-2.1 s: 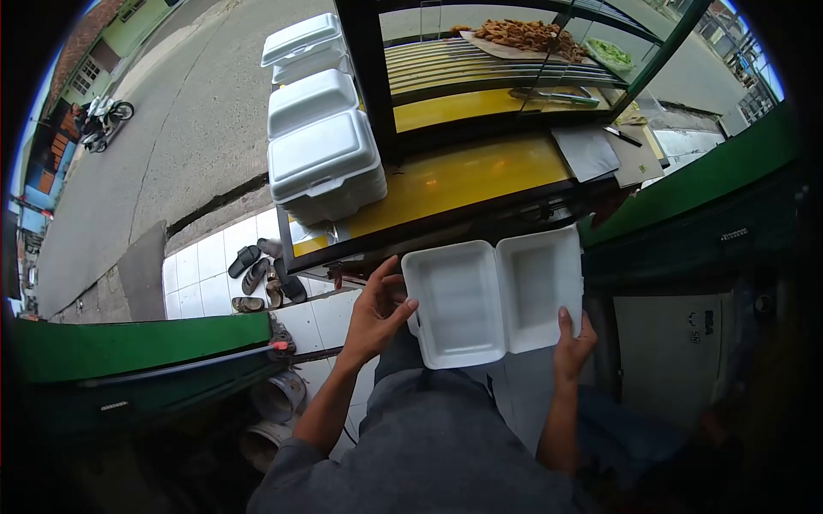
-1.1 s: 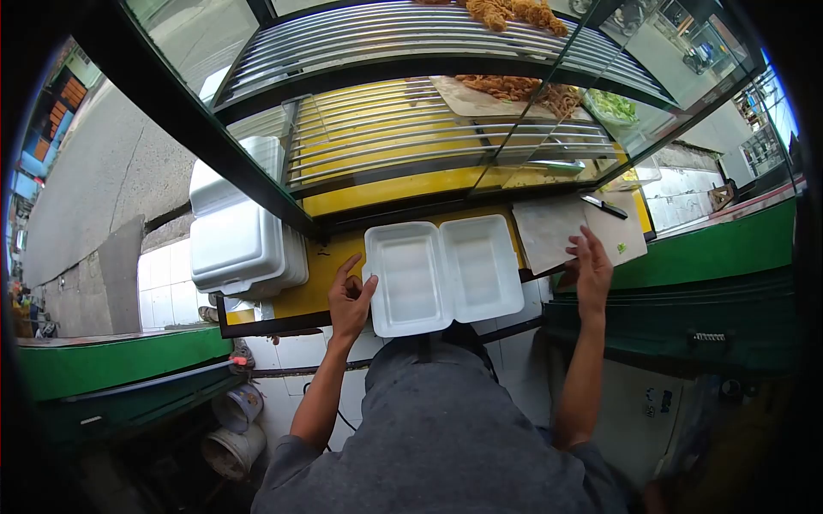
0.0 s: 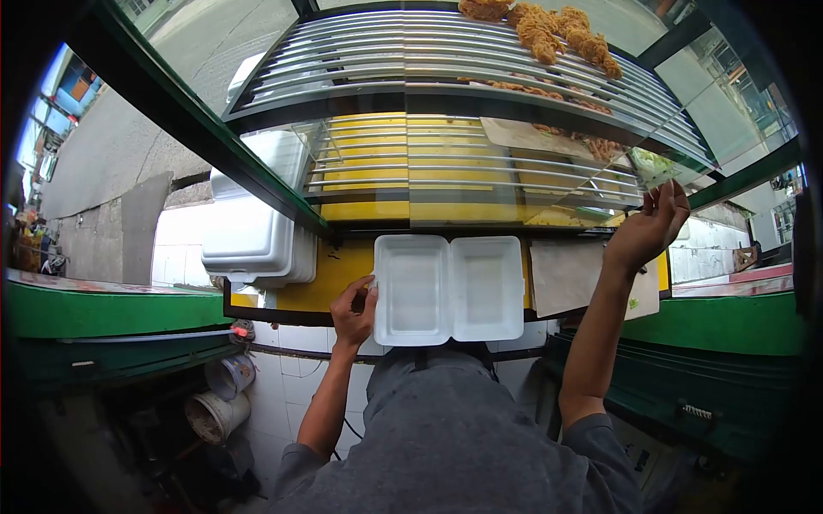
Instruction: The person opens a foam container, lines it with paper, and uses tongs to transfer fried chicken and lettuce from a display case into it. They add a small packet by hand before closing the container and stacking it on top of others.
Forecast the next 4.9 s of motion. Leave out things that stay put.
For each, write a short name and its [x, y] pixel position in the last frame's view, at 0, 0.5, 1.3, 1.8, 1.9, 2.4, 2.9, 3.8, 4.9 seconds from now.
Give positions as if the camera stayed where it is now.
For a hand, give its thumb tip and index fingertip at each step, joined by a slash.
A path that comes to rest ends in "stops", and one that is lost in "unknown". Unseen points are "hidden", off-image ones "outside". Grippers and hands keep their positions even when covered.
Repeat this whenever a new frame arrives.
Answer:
brown paper liner sheet: [566, 274] [566, 274] [573, 275] [570, 276] [567, 271] [463, 294] [485, 284] [488, 294] [482, 298]
sliding glass door: [553, 122] [452, 124] [457, 133] stops
left hand: [374, 290]/[371, 277] [373, 291]/[371, 278] [375, 291]/[373, 279] [374, 291]/[371, 277] [374, 293]/[364, 273] [441, 288]/[439, 268] [470, 294]/[456, 246] [485, 321]/[487, 269] [463, 319]/[474, 275]
right hand: [671, 186]/[670, 181] [536, 185]/[584, 159] [534, 257]/[555, 254] [571, 262]/[574, 258] [578, 273]/[578, 266] [507, 303]/[520, 287] [520, 273]/[521, 279] [498, 303]/[489, 268] [503, 324]/[503, 282]

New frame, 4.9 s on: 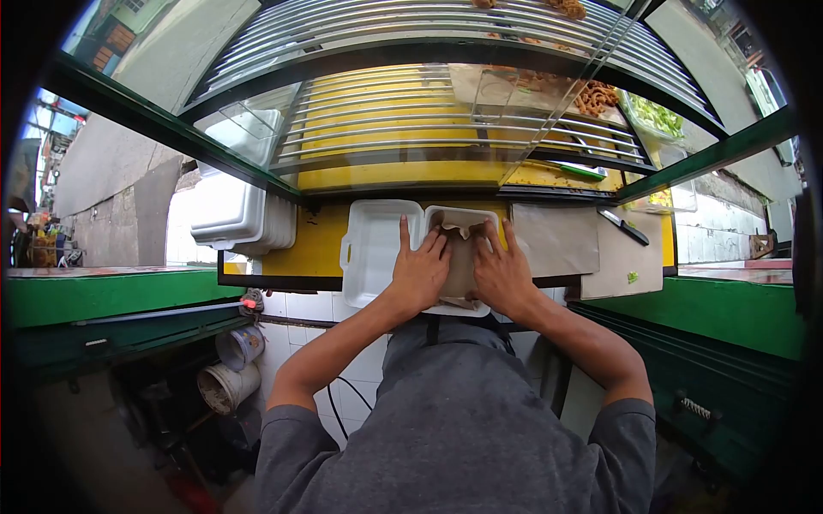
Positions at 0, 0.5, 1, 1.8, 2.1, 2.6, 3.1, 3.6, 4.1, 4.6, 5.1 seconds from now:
brown paper liner sheet: [459, 263] [458, 258] [455, 264] [454, 274] [456, 277] [455, 265] [456, 255] [453, 247] [457, 256] [473, 253] [473, 249]
metal tongs with green handle: [568, 168] [568, 168] [568, 168] [568, 168] [568, 168] [550, 166] [575, 192] [614, 155] [561, 84] [573, 91] [564, 88]
left hand: [437, 284]/[447, 238] [439, 277]/[444, 254] [449, 317]/[440, 315] [442, 303]/[429, 292] [444, 306]/[434, 292] [444, 307]/[435, 292] [442, 299]/[432, 286] [434, 286]/[431, 276] [438, 295]/[436, 285] [450, 293]/[452, 286] [453, 289]/[454, 280]
right hand: [477, 290]/[477, 246] [466, 283]/[466, 231] [471, 290]/[472, 246] [453, 290]/[442, 250] [469, 261]/[450, 246] [551, 178]/[563, 155] [582, 211]/[587, 193] [637, 198]/[645, 174] [580, 91]/[576, 83] [593, 113]/[597, 104] [586, 102]/[582, 99]

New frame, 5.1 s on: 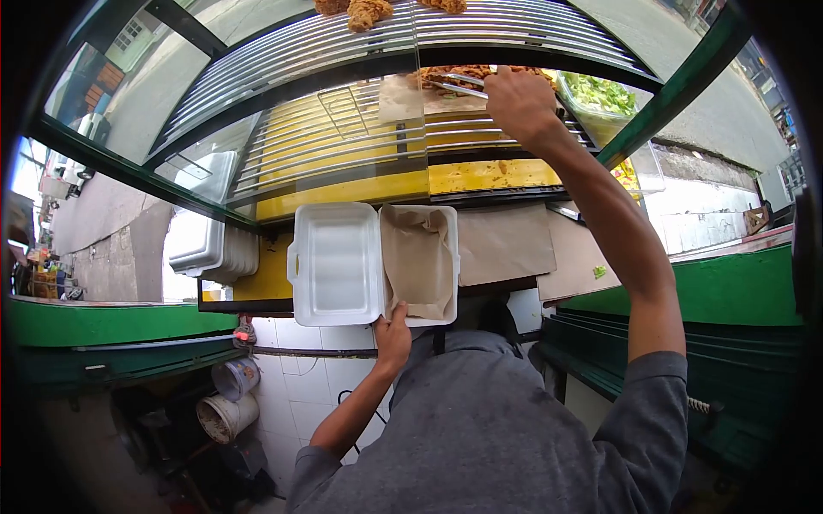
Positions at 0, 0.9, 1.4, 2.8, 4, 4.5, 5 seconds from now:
white foam clamshell container: [378, 265] [377, 264] [376, 265] [380, 263] [400, 264] [404, 262] [409, 264]
brown paper liner sheet: [417, 262] [417, 264] [416, 264] [419, 262] [442, 272] [446, 270] [452, 271]
metal tongs with green handle: [473, 86] [469, 82] [494, 91] [472, 97] [499, 256] [561, 128] [567, 120]
large fried chicken strip: hidden hidden hidden hidden [436, 246] [445, 250] [451, 255]
left hand: [399, 302]/[402, 294] [398, 303]/[401, 295] [397, 303]/[401, 294] [402, 301]/[405, 296] [417, 315]/[424, 317] [426, 317]/[429, 325] [427, 321]/[433, 325]
right hand: [499, 94]/[498, 93] [493, 81]/[494, 75] [521, 107]/[521, 82] [499, 106]/[495, 91] [541, 288]/[541, 256] [598, 168]/[603, 138] [593, 146]/[598, 131]

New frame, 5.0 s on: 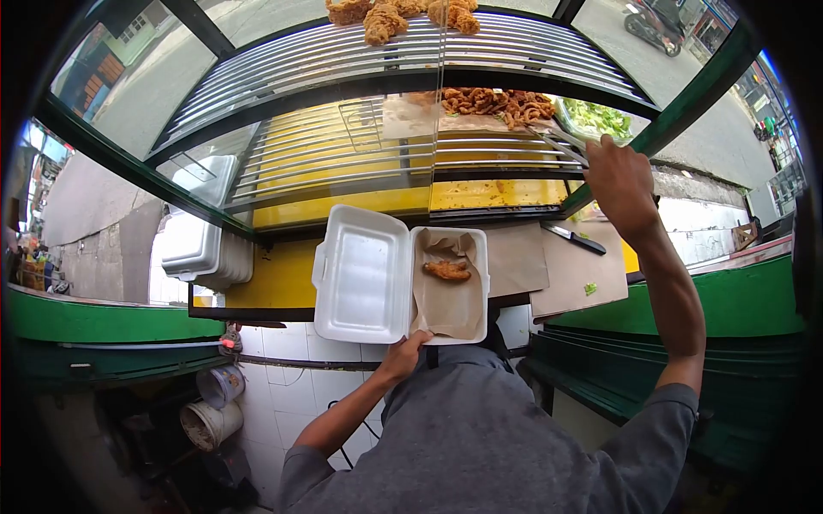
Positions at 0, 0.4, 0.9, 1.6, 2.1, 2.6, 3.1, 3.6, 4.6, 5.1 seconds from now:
metal tongs with green handle: [568, 144] [568, 233] [556, 153] [547, 142] [555, 184] [561, 143] [570, 150] [530, 278] [557, 132] [551, 132]
large fried chicken strip: [447, 271] [452, 264] [454, 266] [458, 264] [459, 266] [461, 264] [458, 266] [457, 264] [455, 255] [451, 256]
small fried chicken strip: [531, 125] [489, 204] [434, 271] [438, 270] [439, 271] [442, 270] [438, 272] [440, 272] [434, 254] [430, 256]
small fried chicken strip: hidden hidden hidden [513, 123] [485, 157] [443, 316] [439, 315] [442, 316] [436, 284] [433, 286]
small fried chicken strip: hidden hidden hidden hidden hidden [527, 125] [517, 123] [445, 288] [438, 274] [434, 276]
left hand: [423, 335]/[428, 339] [434, 327]/[440, 336] [433, 330]/[440, 335] [438, 325]/[440, 336] [440, 329]/[446, 334] [442, 328]/[446, 334] [441, 326]/[443, 336] [442, 326]/[442, 337] [438, 325]/[436, 335] [436, 330]/[439, 329]
right hand: [592, 170]/[598, 155] [611, 271]/[608, 227] [582, 186]/[596, 170] [569, 173]/[584, 171] [592, 218]/[607, 210] [579, 177]/[595, 175] [600, 184]/[614, 175] [568, 303]/[573, 274] [590, 165]/[601, 165] [572, 158]/[584, 153]

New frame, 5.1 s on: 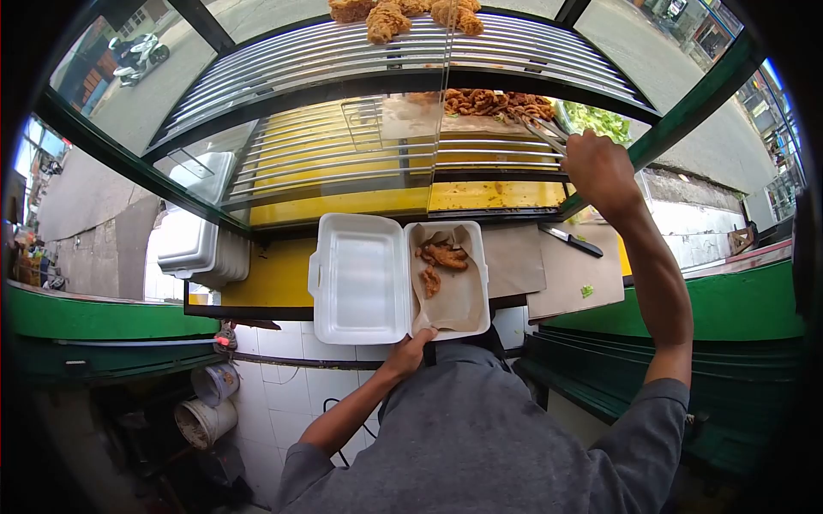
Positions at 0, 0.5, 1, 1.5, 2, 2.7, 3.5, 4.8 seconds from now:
metal tongs with green handle: [550, 135] [533, 263] [541, 131] [530, 128] [534, 266] [540, 133] [547, 137] [520, 272]
right hand: [571, 161]/[583, 156] [578, 294]/[584, 256] [575, 153]/[577, 154] [568, 150]/[567, 140] [579, 295]/[573, 248] [578, 150]/[574, 147] [580, 163]/[584, 160] [556, 301]/[559, 269]

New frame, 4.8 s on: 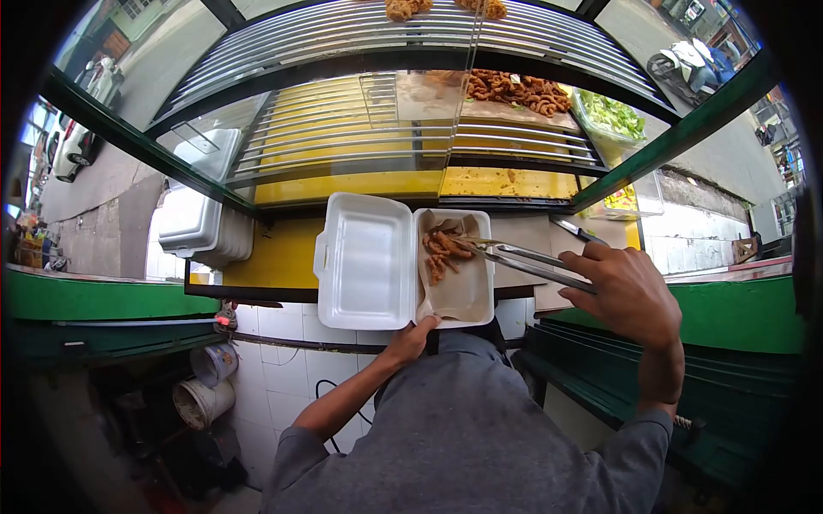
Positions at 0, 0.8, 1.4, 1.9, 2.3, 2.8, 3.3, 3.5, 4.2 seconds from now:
white foam clamshell container: [410, 263] [366, 281] [365, 282] [382, 279] [395, 270] [410, 269] [494, 269] [528, 270] [548, 258]
brown paper liner sheet: [455, 270] [410, 274] [411, 277] [427, 274] [439, 274] [454, 280] [535, 278] [564, 279] [581, 266]
metal tongs with green handle: [534, 263] [298, 211] [301, 181] [435, 169] [503, 156] [712, 219] [672, 142] [650, 125] [678, 178]
sliding glass door: [337, 87] [337, 87] [353, 84] [460, 90] [472, 89] stops
large fried chicken strip: [451, 245] [409, 252] [411, 252] [429, 250] [444, 250] [460, 253] [538, 252] [568, 255] [582, 243]
small fried chicken strip: [433, 272] [394, 278] [394, 280] [410, 278] [422, 275] [438, 278] [520, 277] [549, 279] [567, 265]
left hand: [435, 316]/[440, 316] [399, 325]/[402, 335] [403, 334]/[406, 332] [416, 333]/[417, 320] [418, 325]/[422, 315] [430, 327]/[433, 308] [519, 326]/[515, 310] [549, 328]/[544, 307] [572, 310]/[565, 293]
right hand: [568, 295]/[573, 263] [397, 231]/[363, 173] [364, 174]/[319, 132] [531, 187]/[516, 120] [564, 187]/[581, 129] [676, 215]/[694, 214] [672, 153]/[673, 136] [646, 132]/[643, 116] [703, 208]/[697, 188]

